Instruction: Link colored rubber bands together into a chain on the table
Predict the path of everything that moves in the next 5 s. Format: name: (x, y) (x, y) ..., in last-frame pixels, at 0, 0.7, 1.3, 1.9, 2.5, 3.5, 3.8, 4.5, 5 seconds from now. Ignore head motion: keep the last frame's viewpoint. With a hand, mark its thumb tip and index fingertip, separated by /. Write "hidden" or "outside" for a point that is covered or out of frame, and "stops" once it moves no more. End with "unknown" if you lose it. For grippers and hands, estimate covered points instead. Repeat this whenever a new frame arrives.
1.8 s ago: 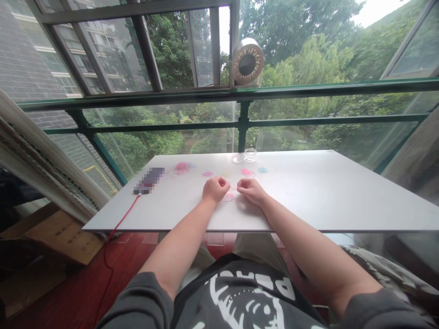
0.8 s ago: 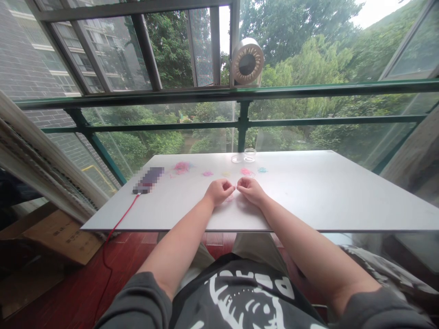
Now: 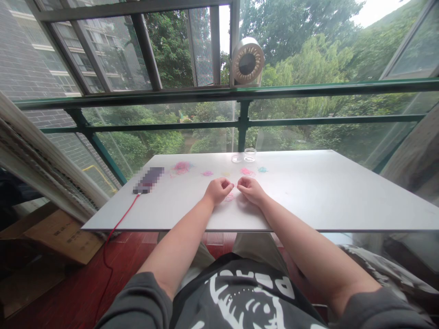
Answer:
left hand: (233, 186)/(230, 189) (232, 185)/(230, 188) (225, 179)/(224, 183) (230, 190)/(232, 185) (229, 193)/(234, 192) (226, 188)/(229, 186) (232, 190)/(233, 189) stops
right hand: (239, 188)/(239, 188) (239, 188)/(240, 188) (242, 184)/(242, 185) (252, 176)/(251, 177) (255, 175)/(252, 174) (240, 186)/(239, 187) (235, 188)/(235, 190) (236, 191)/(236, 191) (239, 190)/(238, 190)

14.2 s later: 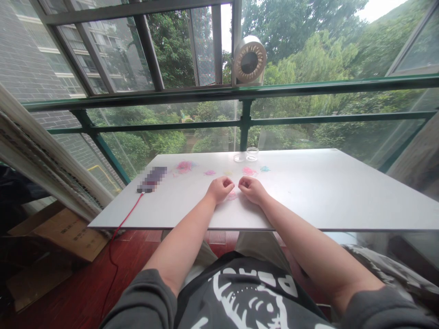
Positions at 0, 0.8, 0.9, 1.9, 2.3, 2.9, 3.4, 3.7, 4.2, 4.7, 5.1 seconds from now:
small pink rubber band: hidden hidden hidden hidden hidden hidden hidden (249, 173) (249, 175) (243, 184) (236, 189)
right hand: (241, 187)/(241, 189) (242, 185)/(242, 187) (242, 185)/(242, 187) (253, 179)/(252, 180) (254, 176)/(252, 176) (253, 176)/(251, 175) (254, 177)/(250, 170) (252, 176)/(249, 175) (250, 175)/(250, 180) (244, 184)/(244, 187) (236, 195)/(236, 190)

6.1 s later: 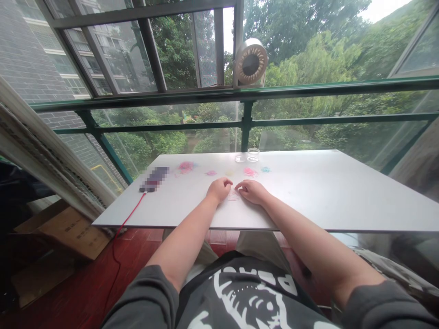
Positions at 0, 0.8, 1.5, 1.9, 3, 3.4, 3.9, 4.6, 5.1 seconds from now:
right hand: (241, 191)/(236, 191) (241, 188)/(239, 190) (240, 190)/(239, 190) (241, 188)/(239, 188) (242, 186)/(240, 187) (242, 186)/(240, 187) (250, 179)/(248, 180) (238, 188)/(237, 190) (246, 181)/(245, 182)

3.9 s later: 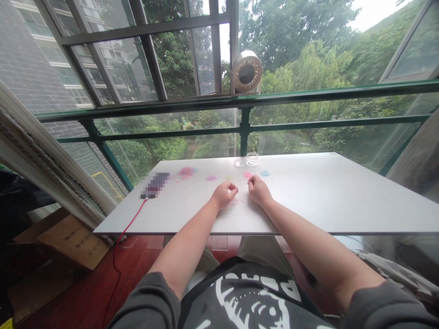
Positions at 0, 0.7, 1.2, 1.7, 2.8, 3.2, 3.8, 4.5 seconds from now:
left hand: (237, 191)/(237, 191) (232, 188)/(231, 194) (227, 183)/(228, 189) (237, 189)/(236, 185) (222, 179)/(223, 181) (228, 188)/(229, 187) (229, 191)/(232, 189) (228, 191)/(231, 189)
right hand: (250, 183)/(248, 184) (239, 193)/(237, 194) (246, 185)/(245, 187) (242, 189)/(242, 190) (243, 189)/(242, 190) (241, 187)/(239, 188) (235, 178)/(234, 178) (242, 182)/(230, 173)

